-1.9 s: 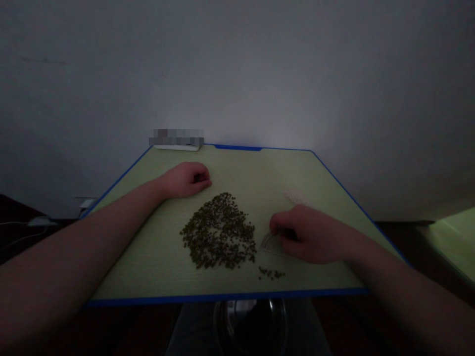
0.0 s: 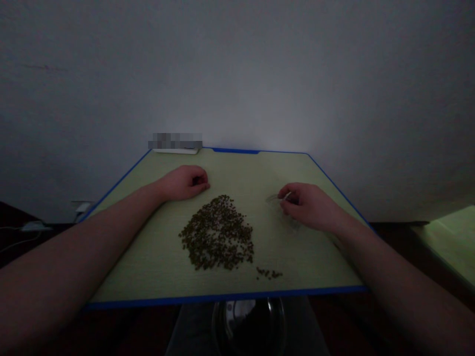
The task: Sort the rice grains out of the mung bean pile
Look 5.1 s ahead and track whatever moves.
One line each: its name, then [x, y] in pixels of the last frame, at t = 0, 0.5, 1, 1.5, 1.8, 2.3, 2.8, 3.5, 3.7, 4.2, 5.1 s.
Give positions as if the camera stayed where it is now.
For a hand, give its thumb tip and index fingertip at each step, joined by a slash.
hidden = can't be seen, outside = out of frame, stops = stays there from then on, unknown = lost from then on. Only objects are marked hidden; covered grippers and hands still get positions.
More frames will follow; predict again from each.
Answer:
clear plastic protractor: [286, 211] [280, 245] [277, 245] [278, 246] [277, 245] [279, 237] [277, 240] [274, 231] [275, 238] [276, 243] [273, 248]
right hand: [284, 204]/[279, 201] [280, 240]/[271, 242] [278, 242]/[266, 241] [280, 243]/[271, 245] [277, 242]/[267, 242] [279, 233]/[272, 234] [278, 237]/[269, 238] [274, 228]/[264, 227] [276, 236]/[265, 236] [275, 240]/[263, 240] [272, 245]/[260, 245]

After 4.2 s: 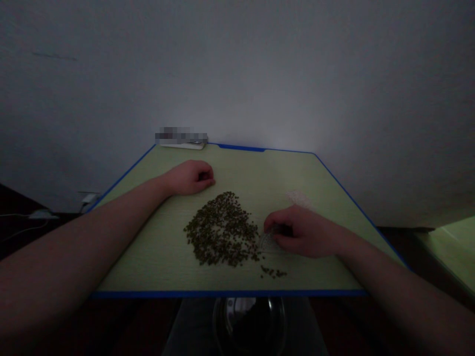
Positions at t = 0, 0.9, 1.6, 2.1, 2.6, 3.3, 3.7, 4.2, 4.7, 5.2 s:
clear plastic protractor: [281, 242] [278, 247] [273, 249] [273, 261] [278, 277] [271, 255] [261, 265] [271, 275] [261, 275] [289, 270]
small bunch of mung beans: [272, 272] [272, 272] [272, 272] [269, 275] [270, 290] hidden hidden hidden hidden hidden
right hand: [279, 239]/[267, 238] [277, 244]/[264, 244] [274, 245]/[258, 244] [275, 255]/[256, 255] [282, 270]/[272, 271] [272, 252]/[259, 253] [258, 256]/[243, 260] [269, 267]/[251, 269] [261, 266]/[241, 264] [286, 266]/[268, 267]

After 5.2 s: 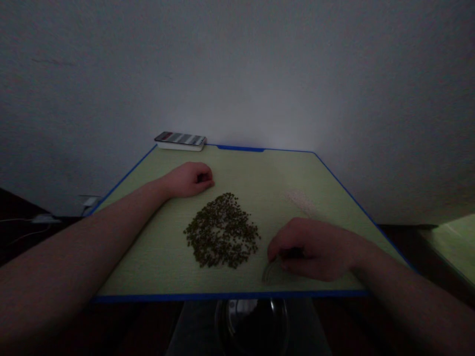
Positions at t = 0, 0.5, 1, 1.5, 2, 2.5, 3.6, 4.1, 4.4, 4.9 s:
clear plastic protractor: [289, 271] [267, 271] [288, 256] [289, 252] [293, 242] [287, 245] [284, 240] [283, 231] [278, 229] [289, 219]
right hand: [286, 267]/[269, 268] [267, 263]/[253, 259] [287, 248]/[276, 249] [283, 245]/[277, 247] [288, 236]/[283, 239] [282, 239]/[275, 242] [279, 233]/[271, 234] [278, 224]/[271, 223] [271, 222]/[263, 220] [284, 211]/[277, 211]

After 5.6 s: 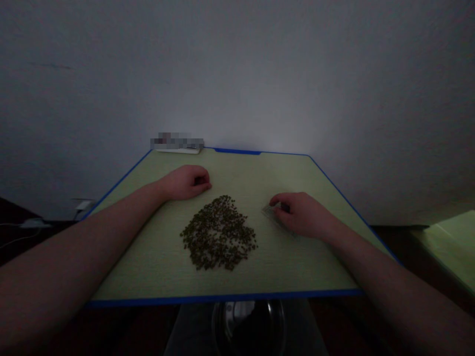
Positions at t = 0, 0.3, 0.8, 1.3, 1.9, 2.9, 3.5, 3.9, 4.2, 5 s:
clear plastic protractor: [283, 219] [278, 225] [269, 227] [274, 224] [286, 210] [279, 237] [272, 238] [277, 246] [274, 246] [268, 266]
right hand: [277, 210]/[270, 207] [272, 218]/[263, 217] [263, 218]/[254, 216] [268, 216]/[259, 214] [281, 201]/[275, 198] [274, 230]/[263, 230] [271, 233]/[261, 235] [276, 243]/[262, 247] [273, 241]/[259, 244] [266, 261]/[256, 265]

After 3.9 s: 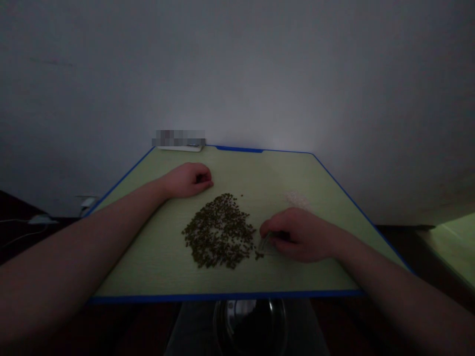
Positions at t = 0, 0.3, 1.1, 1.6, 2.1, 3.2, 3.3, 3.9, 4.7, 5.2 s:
clear plastic protractor: [279, 245] [276, 245] [270, 265] [274, 281] [277, 266] [298, 253] [302, 252] [301, 238] [285, 250] [302, 250]
right hand: [279, 242]/[264, 245] [276, 240]/[261, 242] [268, 260]/[258, 264] [271, 276]/[266, 280] [273, 261]/[270, 265] [293, 238]/[293, 244] [296, 238]/[295, 244] [293, 228]/[290, 233] [279, 233]/[273, 235] [297, 233]/[300, 244]

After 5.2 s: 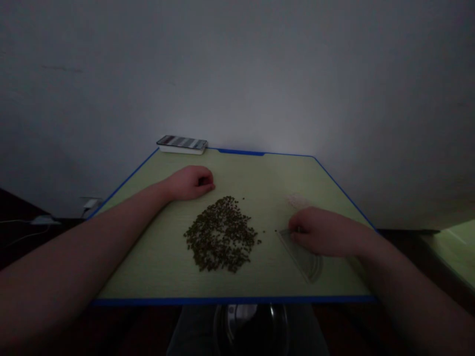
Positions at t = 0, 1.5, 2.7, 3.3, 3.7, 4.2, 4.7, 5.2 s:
clear plastic protractor: [304, 254] [284, 237] [281, 243] [282, 248] [279, 246] [285, 238] [281, 239] [285, 227]
right hand: [299, 237]/[302, 248] [277, 227]/[274, 231] [276, 232]/[274, 239] [276, 238]/[274, 244] [272, 233]/[272, 240] [280, 224]/[281, 233] [277, 225]/[277, 235] [278, 213]/[278, 221]

